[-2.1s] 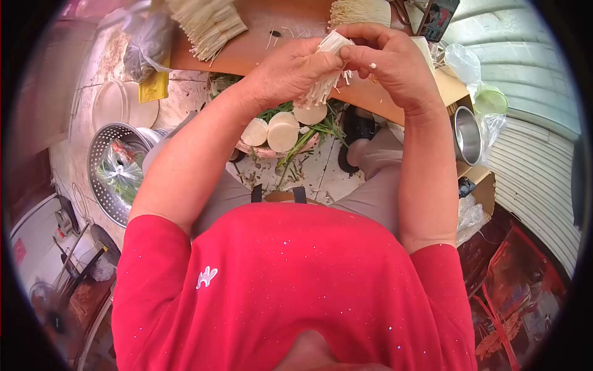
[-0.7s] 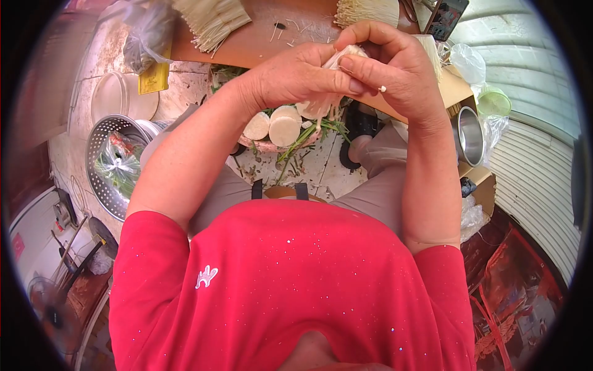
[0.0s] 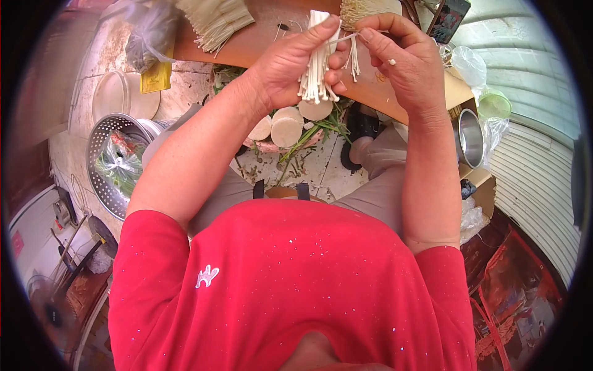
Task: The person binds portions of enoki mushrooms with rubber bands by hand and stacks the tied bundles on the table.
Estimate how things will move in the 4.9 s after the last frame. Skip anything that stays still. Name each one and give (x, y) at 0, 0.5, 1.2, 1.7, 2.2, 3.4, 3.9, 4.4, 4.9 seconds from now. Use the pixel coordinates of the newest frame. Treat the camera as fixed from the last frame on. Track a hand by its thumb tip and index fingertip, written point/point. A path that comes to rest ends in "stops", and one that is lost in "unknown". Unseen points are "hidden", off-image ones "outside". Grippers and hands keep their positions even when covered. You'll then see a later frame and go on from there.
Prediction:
small enoki mushroom bundle: (319, 56) (323, 51) (331, 66) (338, 59) (326, 47) (266, 40) (289, 36) (317, 41) (311, 46)
left hand: (331, 21)/(344, 47) (318, 7)/(351, 41) (367, 71)/(361, 69) (360, 77)/(353, 59) (355, 52)/(348, 55) (280, 10)/(287, 5) (310, 22)/(306, 25) (328, 23)/(337, 25) (337, 36)/(336, 36)
right hand: (363, 35)/(360, 31) (412, 77)/(394, 66) (357, 44)/(358, 29) (341, 56)/(344, 40) (350, 24)/(352, 6) (339, 46)/(351, 45) (340, 28)/(344, 28) (330, 27)/(334, 21) (340, 39)/(334, 25)

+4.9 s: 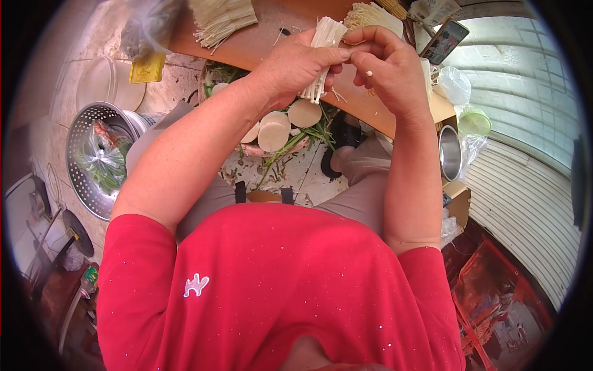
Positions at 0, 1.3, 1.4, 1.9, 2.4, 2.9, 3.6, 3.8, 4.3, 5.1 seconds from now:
small enoki mushroom bundle: (322, 58) (333, 65) (333, 65) (342, 59) (346, 59) (350, 59) (348, 51) (353, 55) (354, 66) (357, 78)
thin yellow rubber band: hidden hidden hidden (374, 89) (374, 87) (371, 67) (366, 60) (352, 59) (361, 49) (341, 75)
left hand: (350, 52)/(347, 51) (356, 59)/(348, 63) (354, 63)/(345, 67) (357, 64)/(345, 63) unknown
right hand: (353, 55)/(347, 41) (378, 90)/(377, 87) (378, 93)/(376, 90) (377, 90)/(380, 90) (377, 87)/(380, 87) (374, 62)/(375, 64) (377, 64)/(368, 61) (367, 66)/(351, 63) (354, 61)/(360, 35) (348, 84)/(344, 64)

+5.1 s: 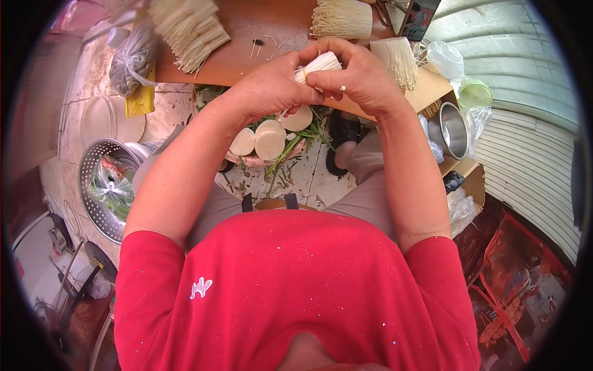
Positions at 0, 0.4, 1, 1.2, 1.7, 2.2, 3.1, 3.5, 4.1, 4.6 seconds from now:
small enoki mushroom bundle: (309, 74) (296, 60) (202, 26) (166, 2) outside outside outside outside stops
large enoki mushroom cluster: (341, 19) (341, 19) (341, 19) (341, 19) (341, 19) (341, 19) (341, 19) (341, 19) (355, 20) (267, 43)
thin yellow rubber band: (305, 73) (293, 55) hidden hidden hidden hidden hidden hidden hidden hidden
left hand: (328, 99)/(330, 67) (304, 72)/(302, 58) (202, 24)/(201, 16) (168, 8)/(161, 1) outside outside outside outside (350, 40)/(359, 1) (281, 38)/(273, 31)
right hand: (310, 81)/(305, 62) (331, 45)/(331, 27) (270, 138)/(260, 116) (280, 129)/(275, 118) (275, 132)/(269, 124) (274, 138)/(266, 131) (274, 140)/(268, 135) (280, 146)/(274, 140) (285, 152)/(267, 145) (284, 159)/(279, 156)

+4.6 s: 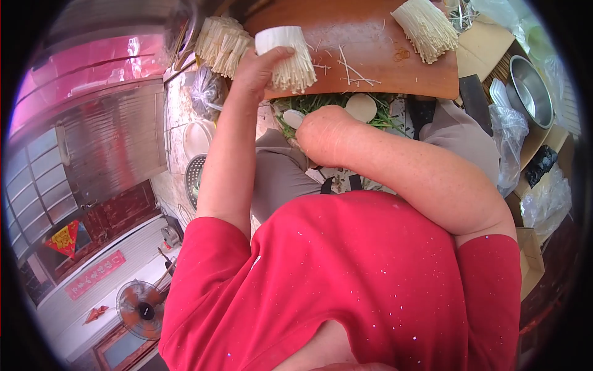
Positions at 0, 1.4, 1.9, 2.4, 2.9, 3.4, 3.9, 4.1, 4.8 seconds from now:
large enoki mushroom cluster: (286, 58) (305, 74) (297, 78) (291, 81) (284, 86) (251, 104) stops
small enoki mushroom bundle: hidden hidden hidden (323, 65) (302, 52) (288, 60) (290, 78) (293, 71) (302, 74)
left hand: (290, 51)/(287, 45) (309, 83)/(311, 77) (304, 80)/(307, 76) (309, 84)/(315, 72) (308, 89)/(312, 80) (287, 60)/(298, 57) (285, 79)/(305, 63) (289, 71)/(298, 56) (304, 84)/(294, 48)
right hand: (323, 151)/(323, 149) (324, 80)/(340, 71) (324, 65)/(330, 66) (327, 64)/(328, 67) (312, 52)/(302, 59) (292, 78)/(301, 67) (286, 64)/(283, 53) (287, 56)/(285, 52) (304, 62)/(298, 53)

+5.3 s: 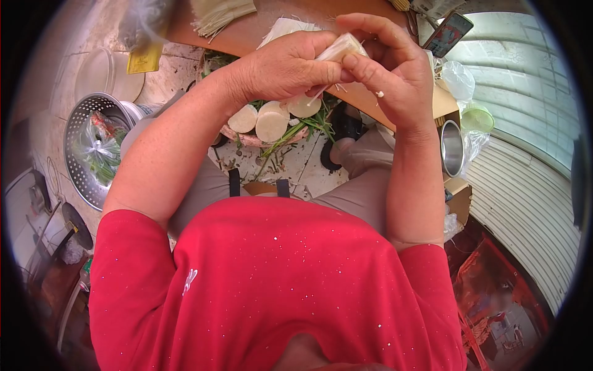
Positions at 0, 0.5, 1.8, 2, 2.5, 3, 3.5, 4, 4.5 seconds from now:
small enoki mushroom bundle: (332, 61) (274, 29) (273, 34) (289, 40) (302, 47) (298, 49) (297, 27) (274, 32) (279, 30)
left hand: (359, 77)/(357, 71) outside (297, 18)/(291, 24) (309, 13)/(320, 25) (317, 28)/(322, 34) (315, 32)/(318, 36) (315, 22)/(311, 24) (294, 3)/(296, 8) (304, 8)/(303, 13)
right hand: (350, 59)/(344, 26) (338, 49)/(336, 43) (305, 37)/(315, 43) (315, 37)/(324, 43) (311, 44)/(314, 43) (316, 45)/(319, 32) (308, 67)/(304, 61) (319, 55)/(313, 41) (313, 69)/(310, 54)

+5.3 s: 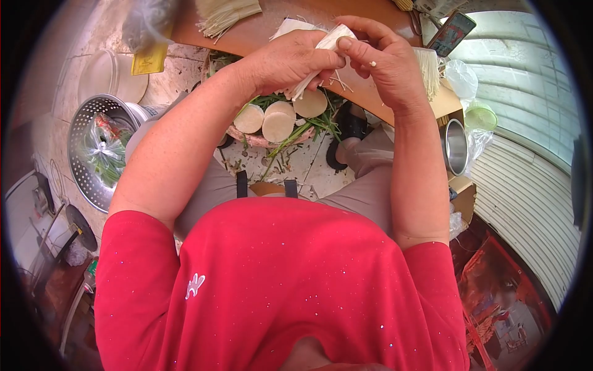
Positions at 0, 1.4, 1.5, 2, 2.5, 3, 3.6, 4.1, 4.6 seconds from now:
small enoki mushroom bundle: (322, 58) (269, 27) (269, 31) (285, 40) (283, 40) (315, 45) (319, 36) (304, 28) (322, 63)
left hand: (347, 64)/(341, 66) outside/(281, 3) (285, 8)/(284, 13) (301, 40)/(297, 44) (300, 33)/(299, 37) (325, 37)/(333, 43) (332, 31)/(331, 27) (323, 24)/(322, 25) (344, 76)/(341, 63)
right hand: (342, 43)/(341, 23) (320, 49)/(321, 48) (311, 50)/(315, 51) (301, 56)/(308, 58) (328, 47)/(335, 53) (329, 54)/(329, 52) (340, 46)/(342, 41) (309, 84)/(302, 71) (333, 51)/(330, 43)

